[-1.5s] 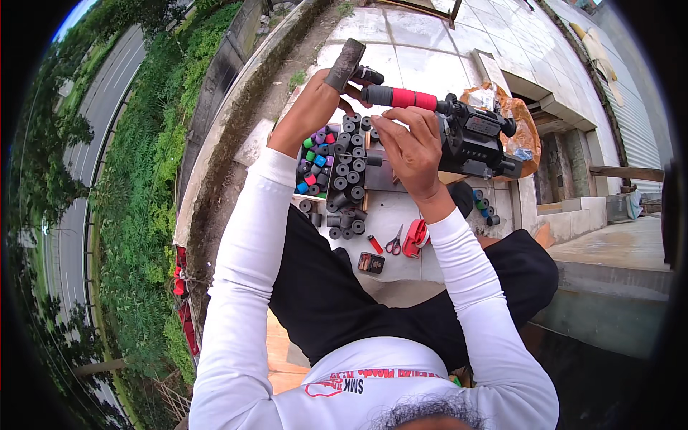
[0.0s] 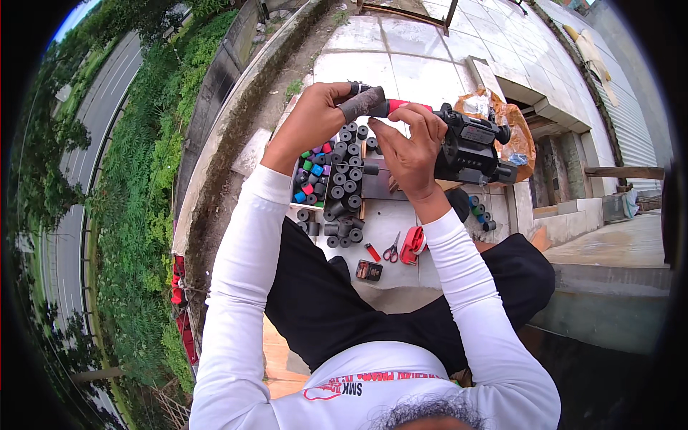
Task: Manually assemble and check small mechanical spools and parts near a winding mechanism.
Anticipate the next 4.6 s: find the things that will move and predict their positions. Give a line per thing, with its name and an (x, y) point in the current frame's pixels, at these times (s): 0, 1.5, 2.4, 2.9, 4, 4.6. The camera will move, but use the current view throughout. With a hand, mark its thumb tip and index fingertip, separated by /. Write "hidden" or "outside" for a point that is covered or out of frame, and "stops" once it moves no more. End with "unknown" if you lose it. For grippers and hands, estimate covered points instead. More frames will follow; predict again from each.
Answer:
thin metal hand tool: hidden (416, 258) (417, 264) (416, 265) (401, 141) (399, 123)
left hand: (364, 103)/(369, 103) (335, 95)/(346, 94) (368, 89)/(371, 101) (366, 88)/(370, 99) (376, 95)/(372, 105) (348, 85)/(362, 98)
right hand: (379, 132)/(374, 125) (414, 257)/(414, 260) (409, 266)/(410, 269) (405, 269)/(406, 272) (379, 135)/(397, 136) (391, 110)/(394, 97)

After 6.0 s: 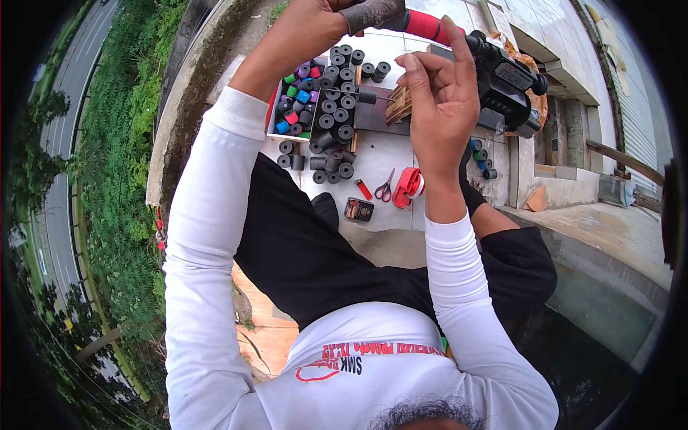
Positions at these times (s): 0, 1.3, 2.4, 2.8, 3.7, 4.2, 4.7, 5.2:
thin metal hand tool: (419, 67) (400, 41) hidden hidden hidden hidden hidden hidden
left hand: (392, 5)/(387, 20) (376, 20)/(377, 15) outside/(368, 28) (314, 14)/(328, 5) (399, 36)/(418, 25) (391, 46)/(408, 32) (393, 28)/(395, 17) (402, 34)/(398, 19)
right hand: (405, 61)/(431, 29) (392, 32)/(407, 47) (395, 24)/(397, 12) (473, 154)/(489, 133) (432, 34)/(423, 18) (433, 33)/(421, 14) (350, 3)/outside (353, 20)/(368, 9)

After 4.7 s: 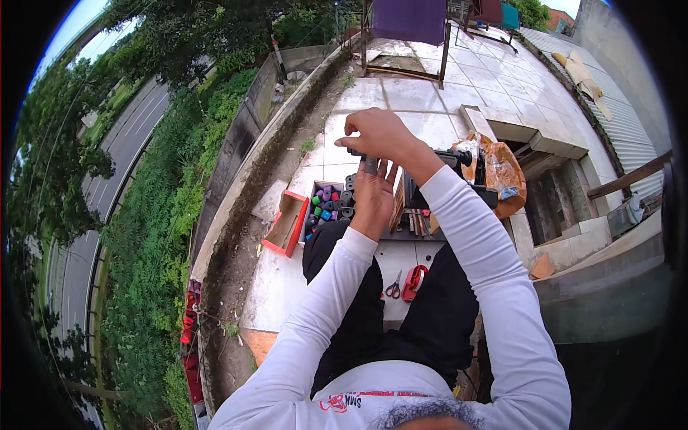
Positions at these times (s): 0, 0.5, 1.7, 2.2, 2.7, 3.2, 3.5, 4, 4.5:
red and dark grey spool stack: hidden hidden hidden hidden hidden hidden (382, 151) (376, 149) (367, 149)
left hand: (369, 156)/(372, 147) (377, 158)/(375, 149) (365, 154)/(370, 148) (365, 154)/(371, 147) (367, 156)/(374, 149) (367, 157)/(368, 148) (367, 152)/(374, 145) (338, 155)/(345, 149) (324, 151)/(331, 143)
right hand: (340, 144)/(352, 133) (347, 154)/(355, 145) (340, 156)/(343, 152) (345, 156)/(346, 157) (343, 155)/(342, 147) (344, 158)/(340, 158) (327, 135)/(325, 134) (395, 115)/(394, 113) (380, 160)/(386, 146)

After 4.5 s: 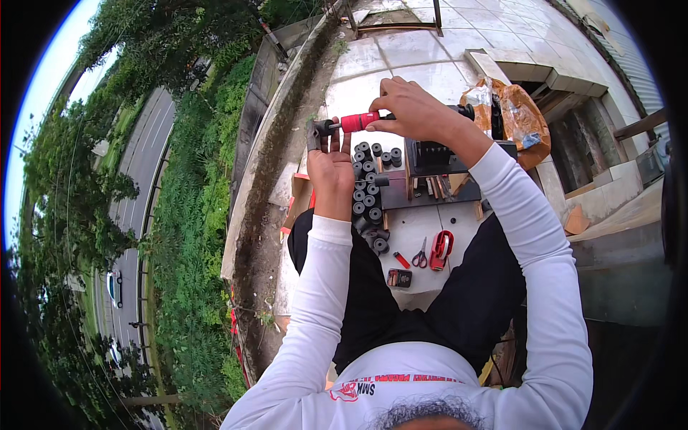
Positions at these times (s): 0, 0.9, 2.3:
red and dark grey spool stack: (348, 124) (297, 147) hidden
left hand: (313, 131)/(319, 120) (288, 143)/(291, 131) (315, 231)/(315, 224)
right hand: (371, 130)/(377, 112) (308, 158)/(323, 130) (499, 72)/(491, 51)

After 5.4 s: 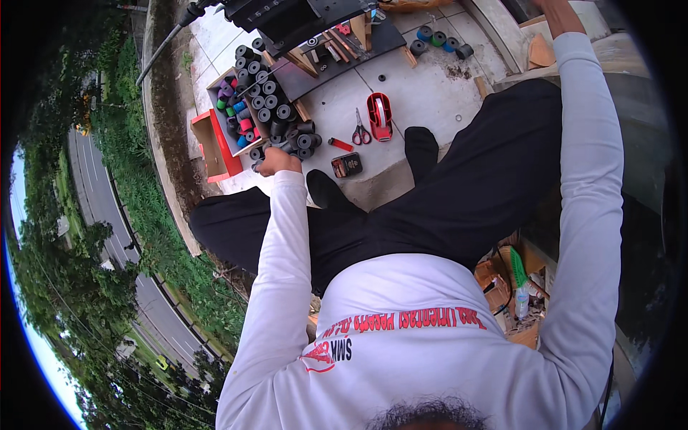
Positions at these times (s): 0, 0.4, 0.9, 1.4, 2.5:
small black spool: (258, 166) (226, 124) (209, 195) (207, 207) (210, 218)
orange and white plastic bag: (414, 4) (414, 4) outside outside outside
left hand: (272, 147)/(268, 152) (231, 143)/(225, 128) (222, 193)/(218, 193) (220, 200)/(215, 205) (224, 206)/(217, 212)

